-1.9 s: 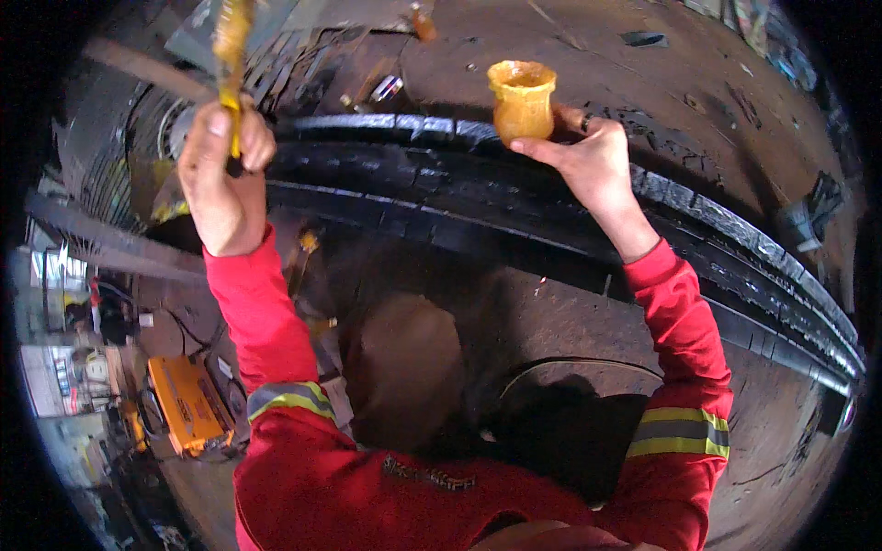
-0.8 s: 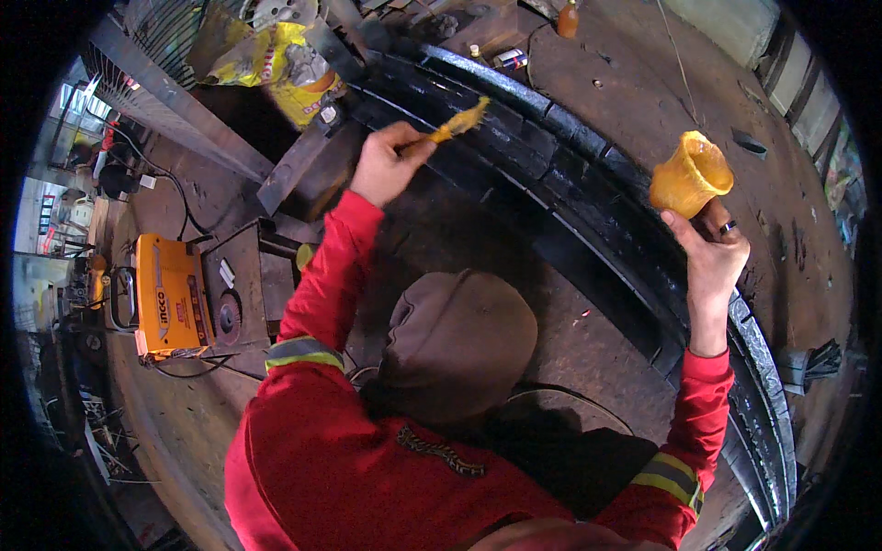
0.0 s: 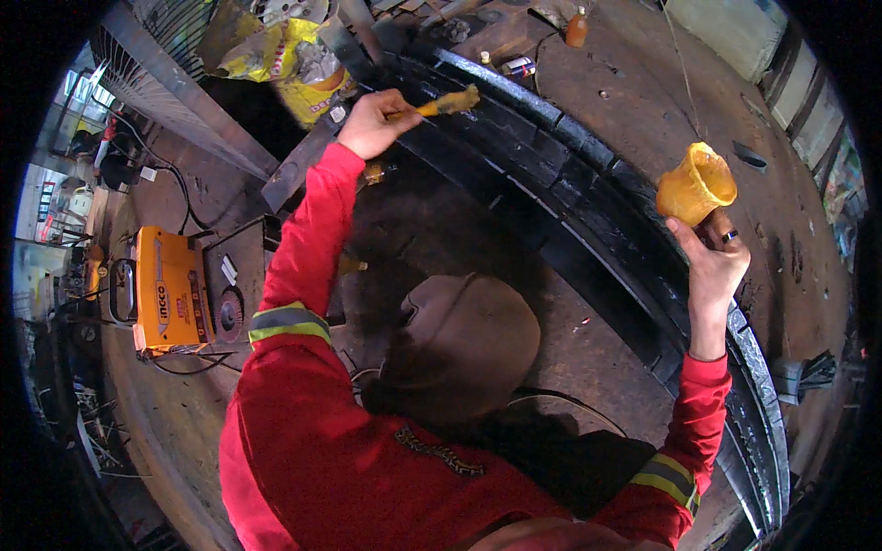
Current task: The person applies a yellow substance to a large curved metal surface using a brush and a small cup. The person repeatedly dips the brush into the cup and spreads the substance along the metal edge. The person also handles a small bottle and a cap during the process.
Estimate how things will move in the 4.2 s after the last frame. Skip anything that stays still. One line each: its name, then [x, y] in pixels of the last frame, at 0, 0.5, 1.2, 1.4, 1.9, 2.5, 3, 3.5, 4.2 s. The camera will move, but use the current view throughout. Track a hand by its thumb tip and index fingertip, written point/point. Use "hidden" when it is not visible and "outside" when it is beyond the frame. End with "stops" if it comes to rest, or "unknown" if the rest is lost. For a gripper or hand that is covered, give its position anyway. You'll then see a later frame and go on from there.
yellow paintbrush: [436, 106] [418, 98] [391, 75] [362, 71] [373, 68] [429, 104] [376, 75] [372, 63] [416, 85]
left hand: [415, 119]/[407, 118] [407, 105]/[395, 105] [385, 81]/[370, 86] [354, 82]/[348, 89] [367, 73]/[362, 87] [416, 114]/[410, 110] [369, 78]/[357, 77] [369, 70]/[358, 69] [411, 94]/[399, 91]

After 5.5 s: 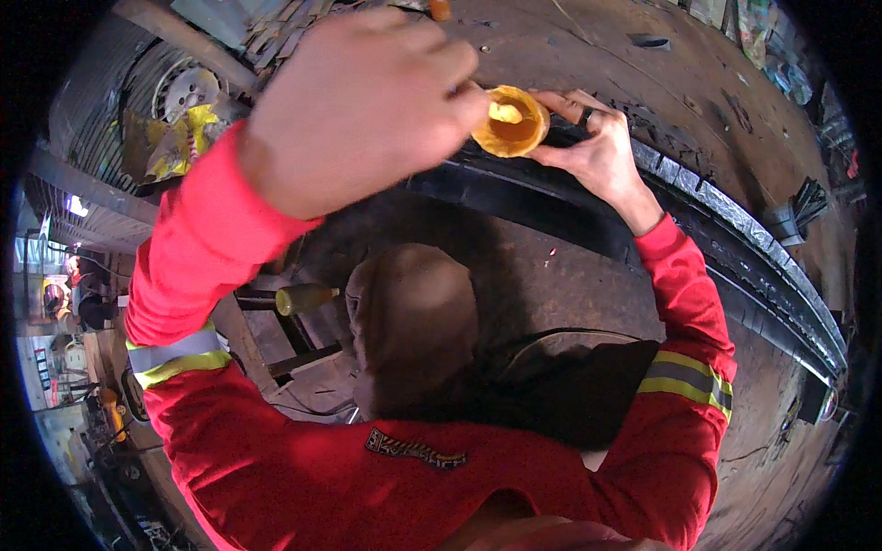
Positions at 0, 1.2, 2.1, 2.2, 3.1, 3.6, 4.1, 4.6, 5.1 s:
yellow paintbrush: [499, 112] [320, 62] [324, 120] [325, 120] [348, 126] [344, 125] [365, 116] [386, 132] [315, 127]
small yellow cup: [511, 123] [529, 99] [599, 16] [596, 18] [580, 41] [578, 45] [573, 52] stops
left hand: [439, 112]/[458, 90] [287, 98]/[301, 105] [307, 148]/[307, 148] [316, 148]/[315, 151] [338, 141]/[329, 139] [327, 138]/[319, 138] [342, 117]/[333, 121] [380, 144]/[369, 146] [316, 146]/[305, 153]
right hand: [534, 151]/[535, 95] [529, 137]/[544, 105] [584, 63]/[600, 30] [585, 66]/[601, 33] [571, 86]/[588, 53] [571, 90]/[589, 55] [564, 95]/[580, 63] stops

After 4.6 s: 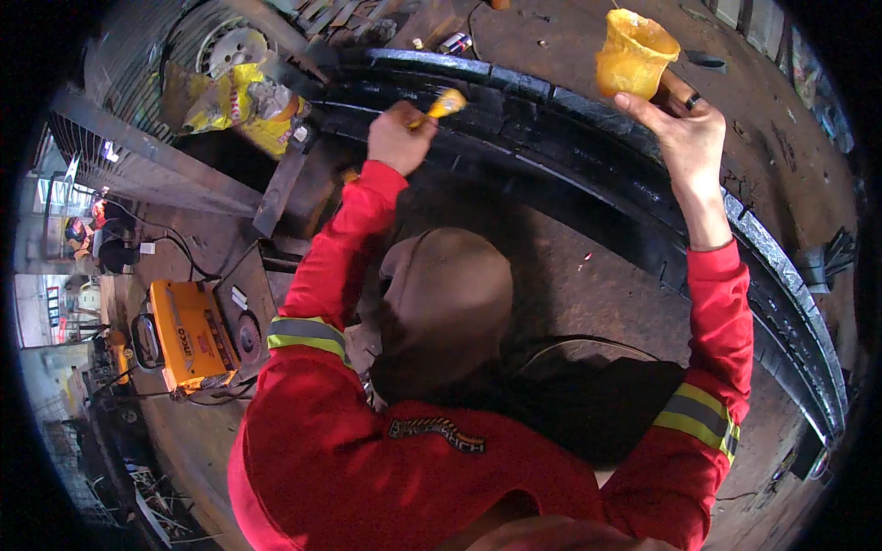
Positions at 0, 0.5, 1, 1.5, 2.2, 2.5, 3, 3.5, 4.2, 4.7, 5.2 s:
yellow paintbrush: [438, 109] [365, 95] [417, 86] [417, 112] [448, 112] [462, 99] [465, 99] [475, 108] [481, 71] [413, 102] [365, 101]
small yellow cup: [635, 56] [639, 56] [641, 60] [629, 62] [635, 66] [630, 62] [638, 67] [622, 66] [624, 70] [626, 67] [628, 74]
left hand: [431, 121]/[419, 120] [364, 113]/[351, 119] [405, 101]/[391, 108] [405, 126]/[385, 127] [437, 126]/[420, 122] [450, 109]/[439, 101] [450, 114]/[444, 103] [461, 118]/[451, 109] [464, 68]/[464, 55] [393, 110]/[383, 95] [365, 112]/[348, 112]

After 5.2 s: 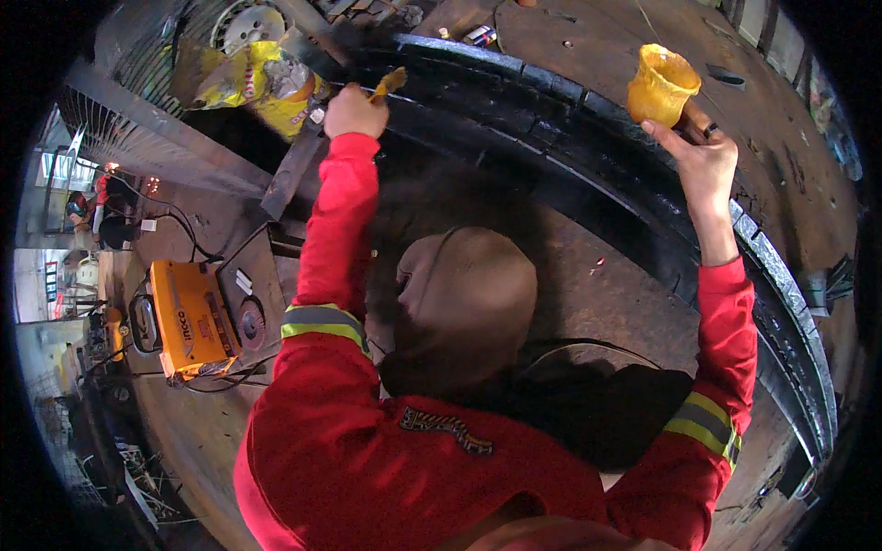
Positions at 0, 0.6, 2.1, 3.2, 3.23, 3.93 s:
yellow paintbrush: [384, 87] [501, 125] [363, 68] [321, 62] [318, 68] [344, 201]
small yellow cup: [661, 87] [665, 85] [651, 102] [642, 103] [642, 104] [449, 157]
left hand: [384, 98]/[366, 97] [492, 133]/[477, 123] [361, 82]/[347, 89] [313, 89]/[320, 89] [313, 95]/[321, 95] [356, 234]/[357, 229]
right hand: [650, 122]/[668, 98] [653, 122]/[670, 97] [640, 142]/[658, 111] [628, 146]/[645, 119] [627, 148]/[644, 121] [452, 205]/[453, 169]

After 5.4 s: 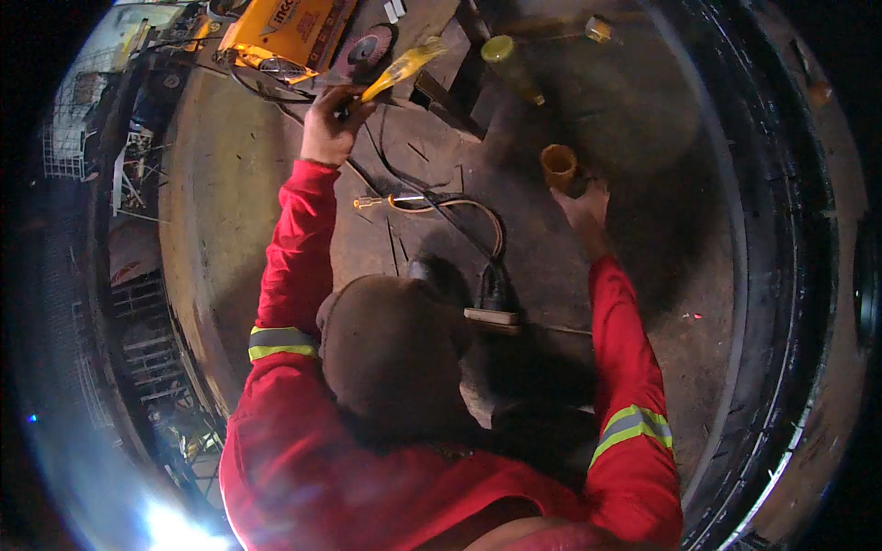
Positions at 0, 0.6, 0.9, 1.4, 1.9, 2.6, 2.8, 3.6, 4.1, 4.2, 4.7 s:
small yellow cup: [560, 167] [560, 172] [561, 171] [562, 176] [563, 185] [558, 188] [556, 197] [553, 233] stops
left hand: [370, 109]/[362, 94] [382, 101]/[368, 91] [375, 100]/[363, 90] [345, 108]/[329, 94] [540, 205]/[529, 165] [547, 206]/[528, 158] [540, 214]/[519, 166] [461, 117]/[437, 109] [452, 115]/[443, 110] [439, 121]/[434, 114] [497, 216]/[493, 193]
right hand: [556, 190]/[580, 169] [556, 194]/[582, 179] [557, 195]/[577, 187] [555, 197]/[571, 189] [565, 212]/[579, 200] [556, 229]/[568, 215] [551, 239]/[562, 230] [547, 243]/[559, 250] [556, 256]/[568, 261] [559, 261]/[573, 266] [557, 268]/[573, 254]

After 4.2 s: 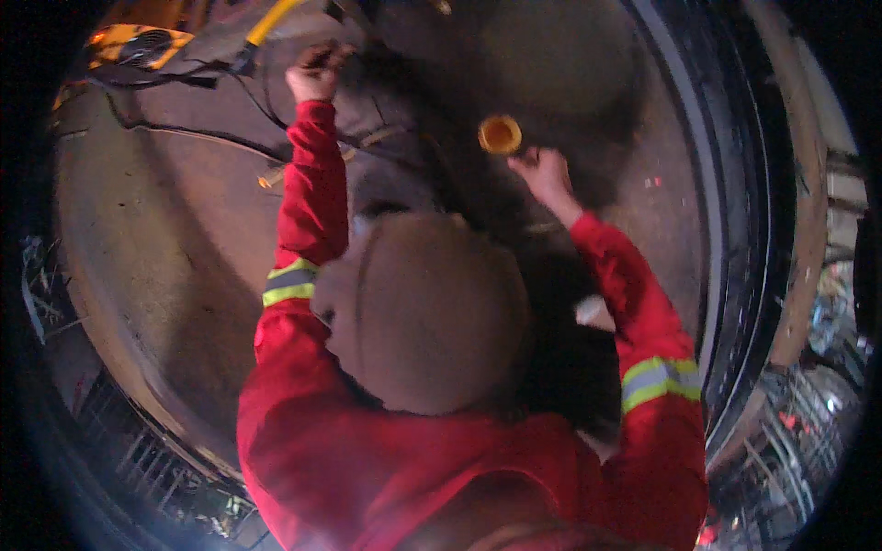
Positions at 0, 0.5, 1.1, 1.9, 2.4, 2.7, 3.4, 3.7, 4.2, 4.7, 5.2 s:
left hand: [336, 61]/[327, 56] [431, 141]/[419, 118] [427, 148]/[415, 127] [489, 23]/[490, 8] unknown
right hand: [508, 169]/[522, 170] [506, 177]/[517, 159] [533, 195]/[535, 178] [708, 118]/[745, 127] unknown

